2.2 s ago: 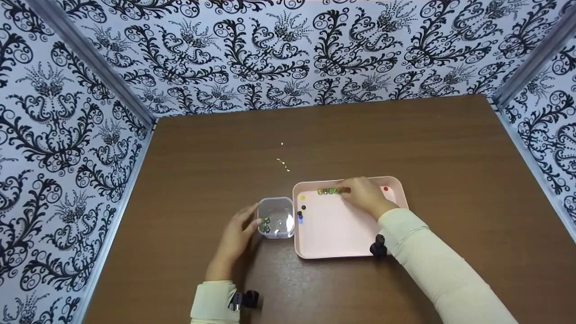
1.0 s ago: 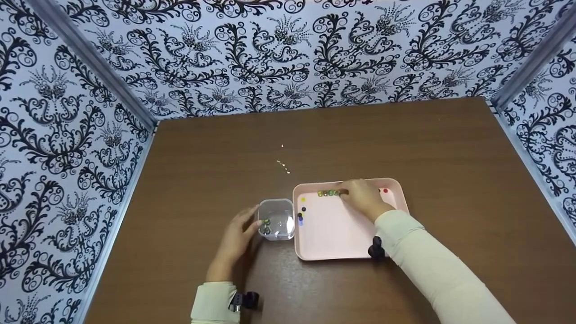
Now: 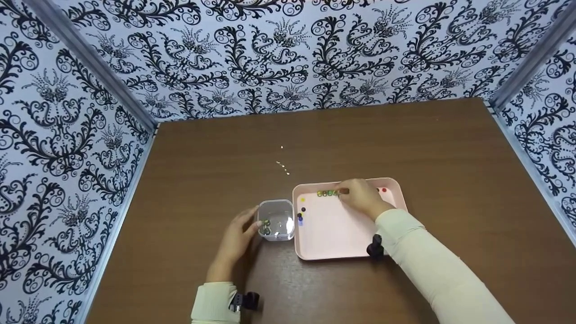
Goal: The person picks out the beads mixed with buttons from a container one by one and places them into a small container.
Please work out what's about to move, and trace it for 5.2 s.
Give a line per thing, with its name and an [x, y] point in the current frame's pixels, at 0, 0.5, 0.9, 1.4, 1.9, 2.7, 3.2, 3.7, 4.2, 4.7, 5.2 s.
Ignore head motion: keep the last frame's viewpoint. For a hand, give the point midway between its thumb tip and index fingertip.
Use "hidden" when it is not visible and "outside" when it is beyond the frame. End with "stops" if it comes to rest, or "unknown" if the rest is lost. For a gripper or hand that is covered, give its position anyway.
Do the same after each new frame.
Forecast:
green glass bead: [341, 193] [340, 192] [339, 192] [339, 191] [338, 190] [335, 188] [333, 188] [329, 189] [321, 191] [314, 194] [306, 197]
right hand: [340, 196] [340, 195] [340, 195] [340, 193] [338, 192] [334, 189] [333, 188] [329, 190] [323, 193] [316, 196] [308, 198]

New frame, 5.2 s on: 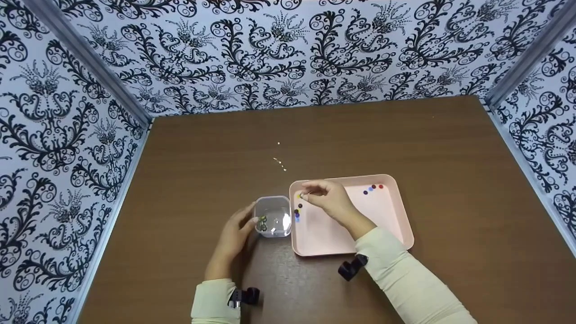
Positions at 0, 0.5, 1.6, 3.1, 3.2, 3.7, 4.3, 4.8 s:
green glass bead: [303, 193] [294, 198] [280, 203] [266, 213] [265, 214] [264, 212] stops
right hand: [305, 195] [295, 198] [281, 205] [272, 215] [272, 215] [272, 216] [273, 213] [278, 210]

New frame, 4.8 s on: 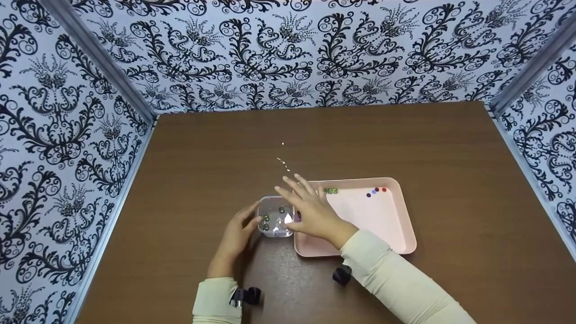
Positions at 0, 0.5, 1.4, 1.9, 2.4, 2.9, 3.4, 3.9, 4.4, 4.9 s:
right hand: [282, 210] [287, 207] [302, 198] [311, 191] [316, 188] [324, 185] [327, 183] [331, 183] [335, 185] [336, 185]

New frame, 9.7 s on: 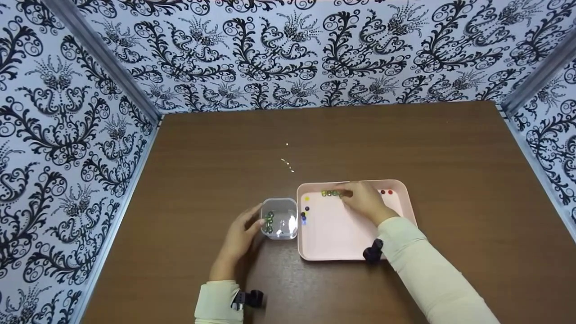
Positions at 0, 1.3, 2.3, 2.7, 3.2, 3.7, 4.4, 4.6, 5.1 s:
green glass bead: [341, 193] [341, 193] [341, 191] [341, 190] [339, 189] [337, 188] [334, 189] stops

